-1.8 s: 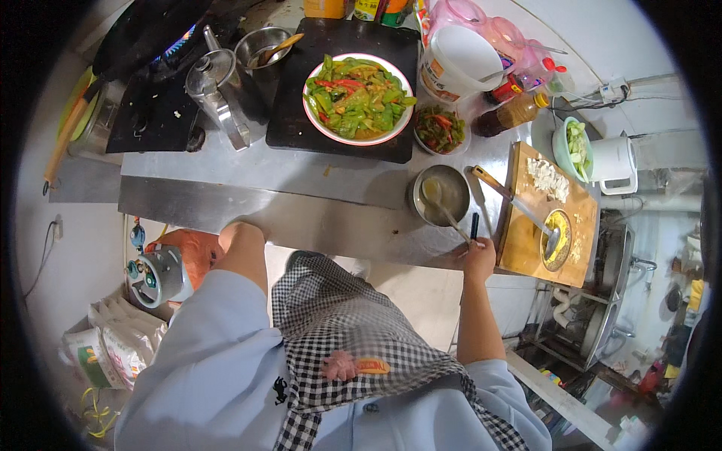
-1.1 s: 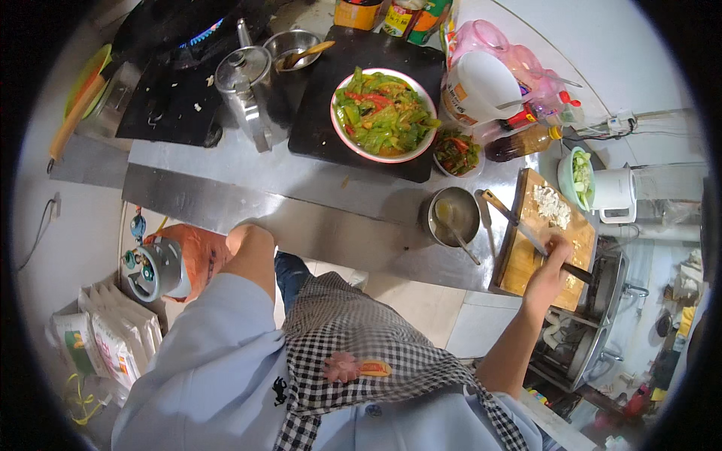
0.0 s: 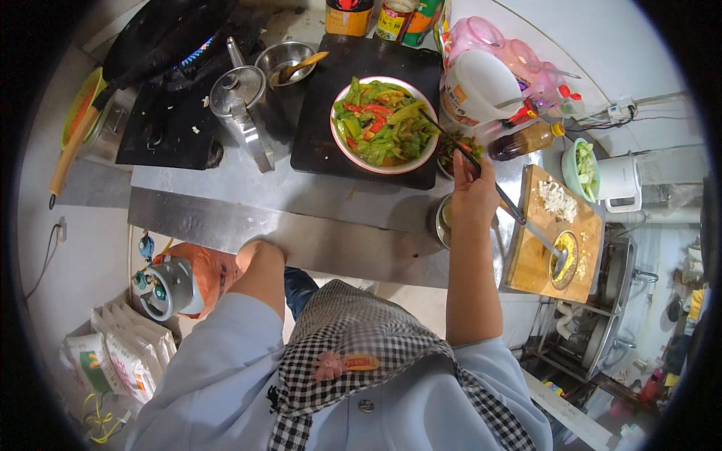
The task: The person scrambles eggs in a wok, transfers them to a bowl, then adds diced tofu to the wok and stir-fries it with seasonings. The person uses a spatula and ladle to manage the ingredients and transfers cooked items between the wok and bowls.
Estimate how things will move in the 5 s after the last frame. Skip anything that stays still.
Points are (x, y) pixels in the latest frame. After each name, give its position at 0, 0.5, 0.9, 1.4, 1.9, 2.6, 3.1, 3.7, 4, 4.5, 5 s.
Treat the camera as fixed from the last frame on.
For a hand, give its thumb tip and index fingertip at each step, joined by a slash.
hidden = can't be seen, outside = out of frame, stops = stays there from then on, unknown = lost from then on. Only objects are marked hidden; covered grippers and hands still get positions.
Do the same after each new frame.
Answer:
pair of black chopsticks: (469, 158) (470, 182) (467, 320) (526, 324) (528, 286) (485, 162) (462, 136) (475, 156) (461, 152) (481, 160) (524, 329)
green pepper strip: (406, 113) (424, 163) hidden hidden hidden hidden hidden hidden hidden hidden hidden
red pepper strip: hidden hidden hidden hidden hidden hidden hidden (389, 121) (390, 120) (400, 114) (396, 379)
left hand: (265, 250)/(264, 254) (269, 256)/(266, 259) (268, 250)/(265, 255) (262, 243)/(261, 248) (255, 241)/(258, 245) (259, 247)/(263, 252) (250, 254)/(257, 252) (262, 244)/(264, 246) (277, 256)/(270, 262) (257, 244)/(261, 247) (254, 244)/(256, 250)
right hand: (485, 158)/(474, 157) (484, 188)/(475, 195) (479, 245)/(472, 275) (571, 242)/(552, 253) (538, 266)/(526, 268) (498, 157)/(483, 157) (469, 123)/(456, 127) (478, 137)/(465, 142) (456, 134)/(448, 139) (485, 146)/(473, 149) (600, 297)/(569, 308)

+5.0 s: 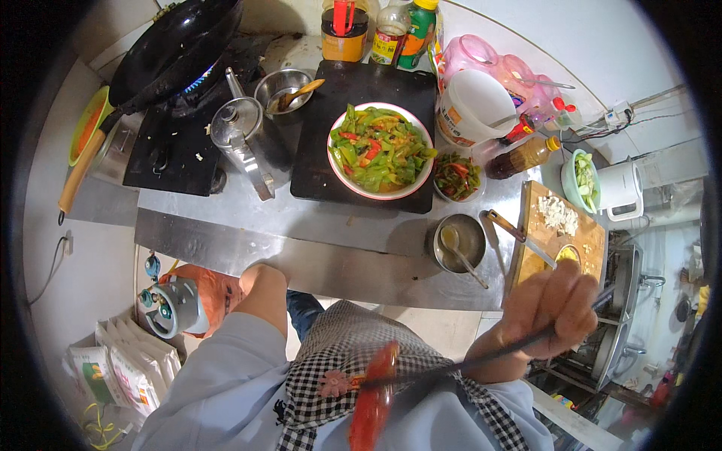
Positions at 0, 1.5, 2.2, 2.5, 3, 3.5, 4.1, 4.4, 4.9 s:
pair of black chopsticks: (502, 352) (493, 253) (489, 271) stops
metal ladle with wooden handle: (530, 242) (530, 242) (530, 242) (530, 242) (529, 245) (535, 233) (170, 84) hidden (70, 75)
left hand: (257, 268)/(260, 273) (266, 268)/(270, 276) (258, 247)/(262, 254) (261, 265)/(268, 271) (494, 229)/(494, 215) (515, 223)/(517, 214) (173, 162)/(147, 135) (62, 132)/(59, 130) (57, 128)/(69, 124)
right hand: (588, 316)/(558, 328) (490, 269)/(497, 254) (510, 291)/(516, 281) (504, 351)/(513, 342) (452, 415)/(459, 411) (415, 437)/(421, 434) (500, 331)/(506, 324) (457, 311)/(462, 304) (404, 355)/(409, 350)

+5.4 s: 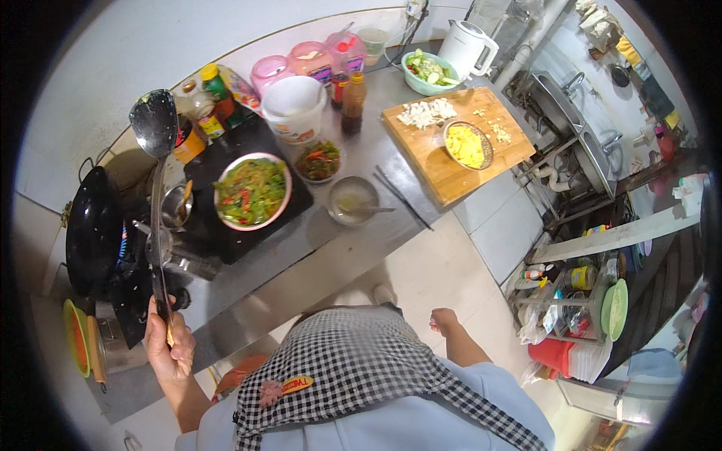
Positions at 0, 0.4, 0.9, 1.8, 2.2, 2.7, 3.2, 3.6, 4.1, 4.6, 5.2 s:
metal ladle with wooden handle: (157, 225) (333, 188) (377, 175) (445, 118) (410, 128) (399, 120) (398, 109) (404, 117) (408, 124) (339, 89) (65, 260)
diced white tofu: (426, 113) (426, 113) (426, 113) (426, 113) (426, 113) (404, 126) (405, 127) (427, 117) (436, 102) (383, 49) (72, 222)
left hand: (148, 313)/(166, 298) (304, 252)/(312, 252) (358, 201)/(360, 207) (439, 134)/(440, 144) (389, 136)/(396, 148) (385, 115)/(390, 123) (383, 100)/(386, 108) (394, 108)/(396, 117) (390, 128)/(395, 140) (284, 106)/(304, 130) (68, 284)/(78, 288)
right hand: (430, 316)/(429, 312) (480, 254)/(478, 250) (487, 196)/(484, 193) (505, 155)/(505, 149) (452, 115)/(446, 102) (405, 117)/(399, 105) (408, 120)/(400, 111) (412, 126)/(401, 118) (448, 100)/(441, 96) (481, 118)/(475, 113) (495, 156)/(492, 154)

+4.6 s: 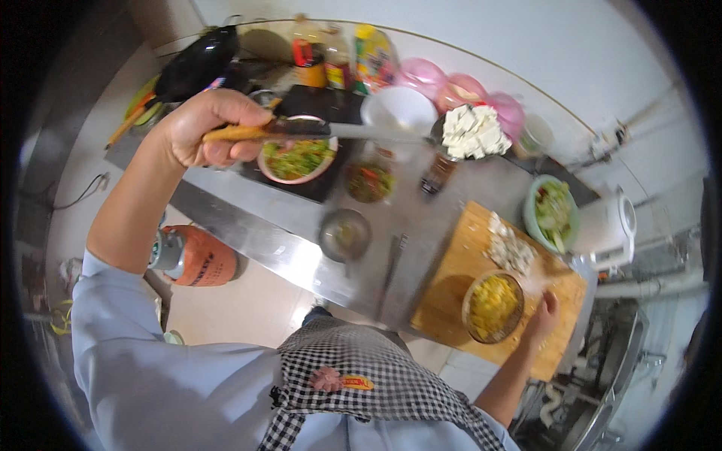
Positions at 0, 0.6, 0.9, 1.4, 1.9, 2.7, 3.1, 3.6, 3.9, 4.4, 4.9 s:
metal ladle with wooden handle: (350, 131) (157, 72) (173, 89) (195, 48) (458, 213) (496, 214) (492, 225) (461, 225) (455, 219) (356, 118) (162, 67)
diced white tofu: (474, 132) (180, 50) (193, 78) (193, 78) (496, 244) (501, 250) (514, 251) (509, 247) (504, 240) (456, 132) (198, 42)
left hand: (263, 109)/(280, 141) (144, 82)/(146, 89) (163, 104)/(162, 104) (138, 91)/(148, 92) (417, 187)/(401, 202) (484, 183)/(473, 184) (473, 200)/(464, 200) (431, 201)/(420, 206) (423, 193)/(408, 201) (285, 93)/(288, 118) (138, 77)/(136, 84)
right hand: (543, 302)/(545, 293) (508, 345)/(512, 340) (506, 360)/(512, 353) (539, 319)/(546, 312) (502, 226)/(500, 213) (509, 258)/(517, 239) (509, 265)/(505, 241) (527, 276)/(526, 265) (510, 322)/(513, 305) (506, 342)/(518, 337) (488, 375)/(500, 376)

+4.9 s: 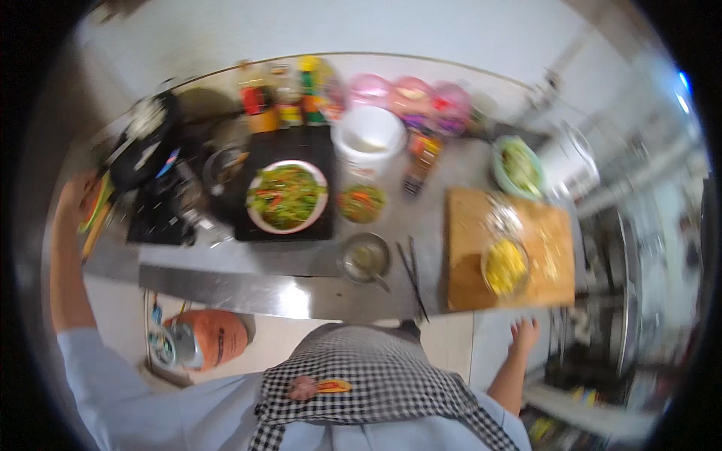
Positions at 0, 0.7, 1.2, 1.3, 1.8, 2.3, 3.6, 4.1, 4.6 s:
metal ladle with wooden handle: (115, 156) (224, 117) (467, 197) (471, 189) (493, 184) (490, 196) (124, 175) (135, 131) (451, 210)
diced white tofu: (146, 117) (500, 219) (486, 220) (485, 222) (490, 224) (503, 220) (140, 153) (509, 224) (502, 232)
left hand: (92, 174)/(93, 182) (165, 181)/(172, 190) (452, 184)/(444, 194) (457, 172)/(449, 179) (481, 159)/(473, 162) (474, 178)/(466, 184) (124, 203)/(122, 201) (105, 197)/(108, 188) (434, 200)/(424, 202)
right hand: (524, 319)/(533, 316) (536, 256)/(537, 249) (495, 205)/(489, 190) (493, 206)/(487, 195) (506, 234)/(509, 213) (515, 227)/(512, 212) (545, 285)/(547, 277) (541, 259)/(542, 252) (508, 233)/(502, 236)

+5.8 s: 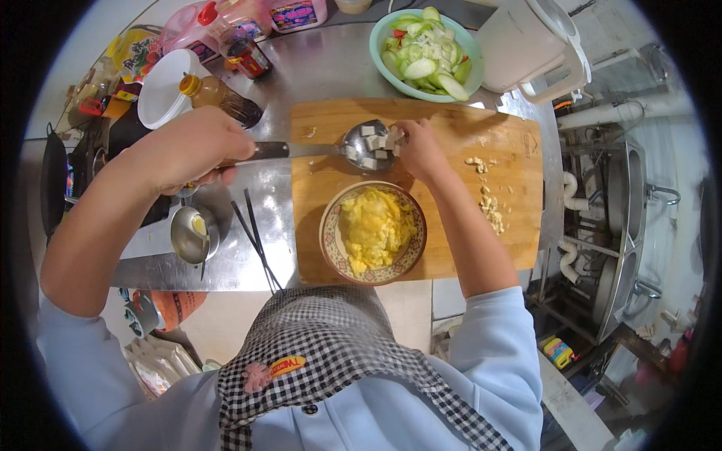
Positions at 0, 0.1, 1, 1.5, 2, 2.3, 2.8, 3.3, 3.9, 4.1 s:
metal ladle with wooden handle: (302, 150) (312, 146) (76, 136) (35, 215) (42, 207) (43, 208) (39, 261) (36, 217) (33, 227) (29, 257)
diced white tofu: (379, 144) (377, 145) (143, 19) (41, 204) (47, 202) (48, 203) (34, 244) (50, 196) (43, 222) (34, 245)
left hand: (248, 149)/(244, 167) (256, 144)/(259, 157) (32, 228)/(50, 203) (40, 230)/(41, 227) (47, 226)/(43, 212) (46, 228)/(43, 213) (46, 280)/(39, 265) (36, 230)/(38, 229) (33, 239)/(32, 237) (31, 273)/(28, 265)
right hand: (407, 143)/(400, 123) (403, 145)/(392, 128) (490, 194)/(492, 183) (420, 271)/(429, 259) (317, 216)/(325, 190) (224, 228)/(228, 205) (143, 266)/(143, 257) (152, 289)/(152, 279) (152, 284)/(150, 274) (140, 272)/(138, 262)

